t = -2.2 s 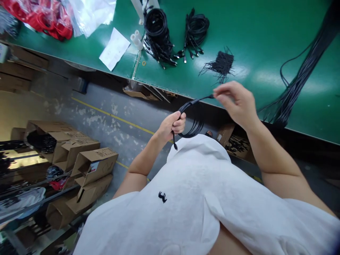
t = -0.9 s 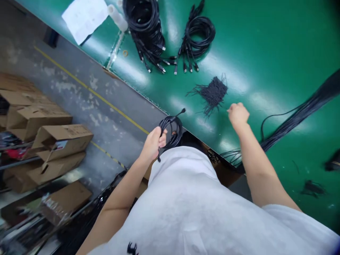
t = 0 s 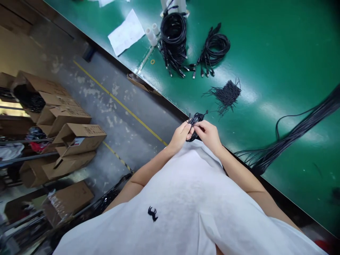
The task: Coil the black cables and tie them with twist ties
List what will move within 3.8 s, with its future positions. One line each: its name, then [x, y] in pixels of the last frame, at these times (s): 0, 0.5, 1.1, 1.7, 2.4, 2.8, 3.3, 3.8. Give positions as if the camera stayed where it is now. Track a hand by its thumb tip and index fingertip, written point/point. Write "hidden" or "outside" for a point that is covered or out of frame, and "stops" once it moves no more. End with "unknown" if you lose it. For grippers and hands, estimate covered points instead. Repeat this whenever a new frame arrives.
black USB cable: [196, 125] [190, 139] [195, 105] [197, 113] [193, 121] [189, 130] [199, 103] [200, 131]
right hand: [195, 127]/[192, 129] [192, 130]/[190, 128] [199, 112]/[200, 114] [202, 111]/[202, 112] [196, 122]/[198, 122] [199, 117]/[199, 118] [204, 115]/[203, 117] [209, 116]/[209, 118]

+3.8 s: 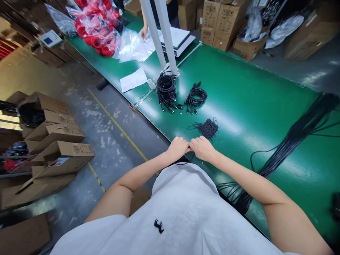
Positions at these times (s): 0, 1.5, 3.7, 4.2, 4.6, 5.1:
black USB cable: [183, 159] [193, 115] hidden hidden hidden hidden
black USB cable: hidden hidden [208, 183] [166, 164] [180, 189] [168, 162]
left hand: [192, 149]/[187, 149] [184, 103]/[190, 108] [145, 169]/[141, 171] [122, 143]/[126, 149] [170, 197]/[172, 198] [146, 155]/[151, 164]
right hand: [191, 146]/[192, 148] [194, 124]/[195, 123] unknown

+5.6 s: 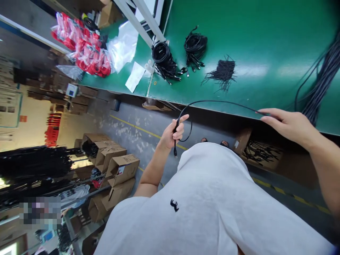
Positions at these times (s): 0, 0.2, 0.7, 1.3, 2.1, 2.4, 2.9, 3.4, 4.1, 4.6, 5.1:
black USB cable: [194, 106] [193, 107] [178, 119] [206, 131] [200, 129] [160, 125] [209, 133] [203, 128] [177, 122] [199, 134] [171, 128]
left hand: [177, 118]/[185, 116] [181, 120]/[190, 119] [156, 113]/[166, 106] [204, 131]/[208, 139] [188, 124]/[196, 128] [144, 115]/[143, 113] [212, 135]/[212, 142] [183, 121]/[189, 124] [165, 117]/[168, 117] [206, 143]/[210, 148] [153, 115]/[159, 106]
right hand: [260, 118]/[256, 115] [258, 114]/[253, 114] [261, 119]/[254, 119] [233, 121]/[232, 127] [273, 91]/[273, 93] [260, 148]/[255, 155] [227, 119]/[223, 123] [273, 118]/[275, 122] [256, 123]/[251, 124] [223, 134]/[220, 139] [256, 143]/[257, 146]

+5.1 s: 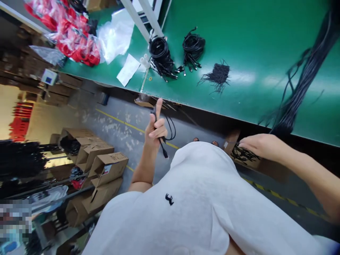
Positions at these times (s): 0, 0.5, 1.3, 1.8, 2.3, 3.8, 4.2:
black USB cable: [167, 126] [195, 137] [201, 140] [178, 129] [174, 124] [200, 132] [203, 122]
left hand: [149, 111]/[155, 103] [178, 128]/[184, 137] [189, 135]/[199, 143] [154, 114]/[165, 107] [191, 122]/[194, 122] [200, 130]/[199, 131] [197, 118]/[200, 124]
right hand: [244, 143]/[245, 146] [236, 107]/[235, 113] [238, 127]/[238, 130] [242, 134]/[240, 134] [239, 155]/[247, 161] [209, 126]/[212, 126] [209, 120]/[211, 128]

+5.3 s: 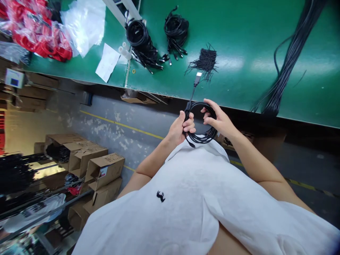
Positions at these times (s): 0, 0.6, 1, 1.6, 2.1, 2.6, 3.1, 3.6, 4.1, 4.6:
black USB cable: [201, 123] [192, 109] [193, 136] [193, 142] [188, 124] [176, 123] [182, 99] [187, 102] [183, 105] [178, 119]
black twist tie: hidden hidden hidden hidden hidden [211, 88] [208, 103] [191, 106] hidden hidden
left hand: [186, 108]/[191, 117] [184, 105]/[189, 113] [194, 123]/[197, 132] [196, 133]/[198, 139] [183, 124]/[184, 131] [172, 118]/[175, 126] [181, 101]/[188, 107] [187, 105]/[189, 105] [186, 106]/[187, 104] [178, 104]/[175, 107]
right hand: [202, 118]/[203, 104] [200, 114]/[201, 118] [200, 122]/[193, 123] [195, 132]/[198, 133] [206, 113]/[203, 108] [213, 89]/[212, 89] [206, 100]/[206, 102] [190, 103]/[191, 105] [186, 108]/[185, 110] [177, 105]/[178, 107]

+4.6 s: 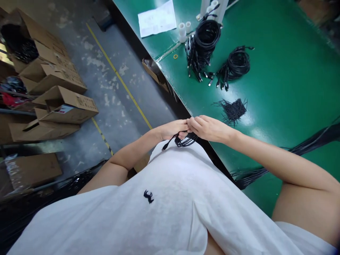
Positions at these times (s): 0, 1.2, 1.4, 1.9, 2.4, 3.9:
black USB cable: [184, 138] [197, 114] [195, 118] [197, 120] [206, 111] [229, 71]
left hand: [194, 127]/[190, 128] [196, 121]/[198, 112] [197, 121]/[196, 118] [200, 124]/[202, 118] [210, 114]/[211, 116] [227, 58]/[229, 57]
right hand: [193, 128]/[191, 128] [198, 119]/[198, 120] [199, 119]/[199, 121] [202, 121]/[201, 121] [211, 115]/[209, 120] [214, 133]/[210, 135]

